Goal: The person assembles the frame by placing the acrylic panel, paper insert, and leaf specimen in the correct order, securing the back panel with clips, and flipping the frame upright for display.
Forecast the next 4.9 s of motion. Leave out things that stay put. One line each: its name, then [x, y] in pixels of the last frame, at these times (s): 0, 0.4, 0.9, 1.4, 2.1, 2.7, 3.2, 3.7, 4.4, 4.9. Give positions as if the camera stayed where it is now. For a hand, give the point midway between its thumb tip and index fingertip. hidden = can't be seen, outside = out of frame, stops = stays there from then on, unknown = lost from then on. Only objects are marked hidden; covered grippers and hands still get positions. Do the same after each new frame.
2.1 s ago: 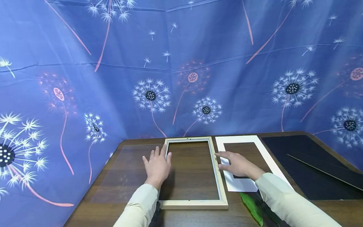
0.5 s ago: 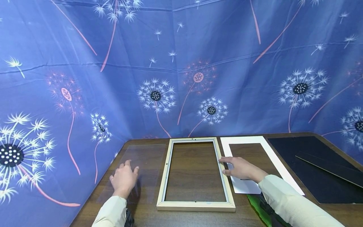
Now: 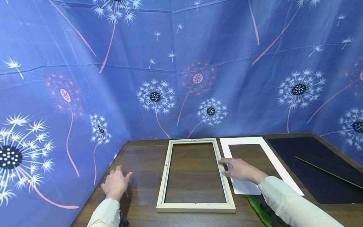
clear acrylic panel: [134, 173] [134, 173] [134, 173] [134, 174] [134, 175] [136, 174] hidden hidden [136, 160] [132, 158]
left hand: [127, 172] [121, 177] [119, 181] [118, 184] [116, 187] [116, 179] unknown

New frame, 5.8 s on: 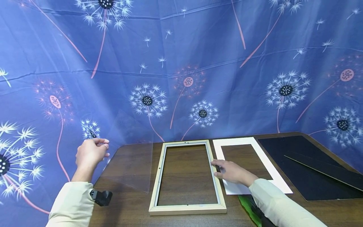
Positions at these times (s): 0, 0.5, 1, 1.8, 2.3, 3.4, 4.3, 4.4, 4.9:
clear acrylic panel: [126, 154] [138, 154] [156, 157] [177, 162] [182, 168] [185, 172] [188, 174] stops
left hand: [108, 145] [120, 146] [136, 151] [154, 161] [161, 166] [164, 172] [167, 177] [167, 178] [166, 183]

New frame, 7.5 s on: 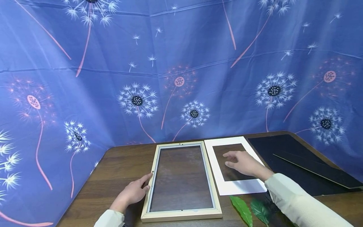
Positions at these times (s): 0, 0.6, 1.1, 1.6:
right hand: [229, 162] [253, 158] [266, 163] [269, 173]

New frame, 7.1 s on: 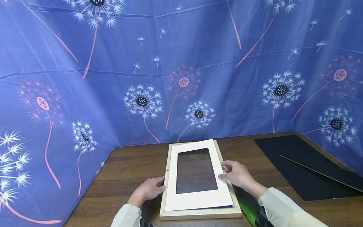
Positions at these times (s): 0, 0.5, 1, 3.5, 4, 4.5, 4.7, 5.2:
light green leaf: hidden hidden hidden [249, 208] [248, 207] [247, 202] [247, 199] [244, 195]
right hand: [224, 173] [226, 174] [227, 174] [261, 224] [262, 226] [268, 224] [267, 220] [263, 218]

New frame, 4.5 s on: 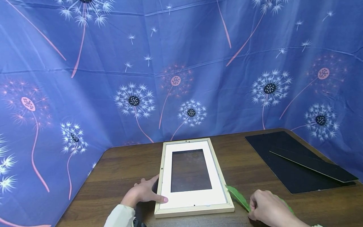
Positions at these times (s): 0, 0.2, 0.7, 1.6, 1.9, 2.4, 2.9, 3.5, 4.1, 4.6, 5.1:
light green leaf: [238, 197] [238, 194] [236, 191] [235, 175] [232, 170] [226, 165] [211, 158] [194, 153] [184, 155] [181, 160] [180, 160]
right hand: [259, 217] [258, 214] [254, 212] [253, 191] [250, 185] [243, 178] [226, 168] [208, 165] [198, 164] [194, 167] [192, 168]

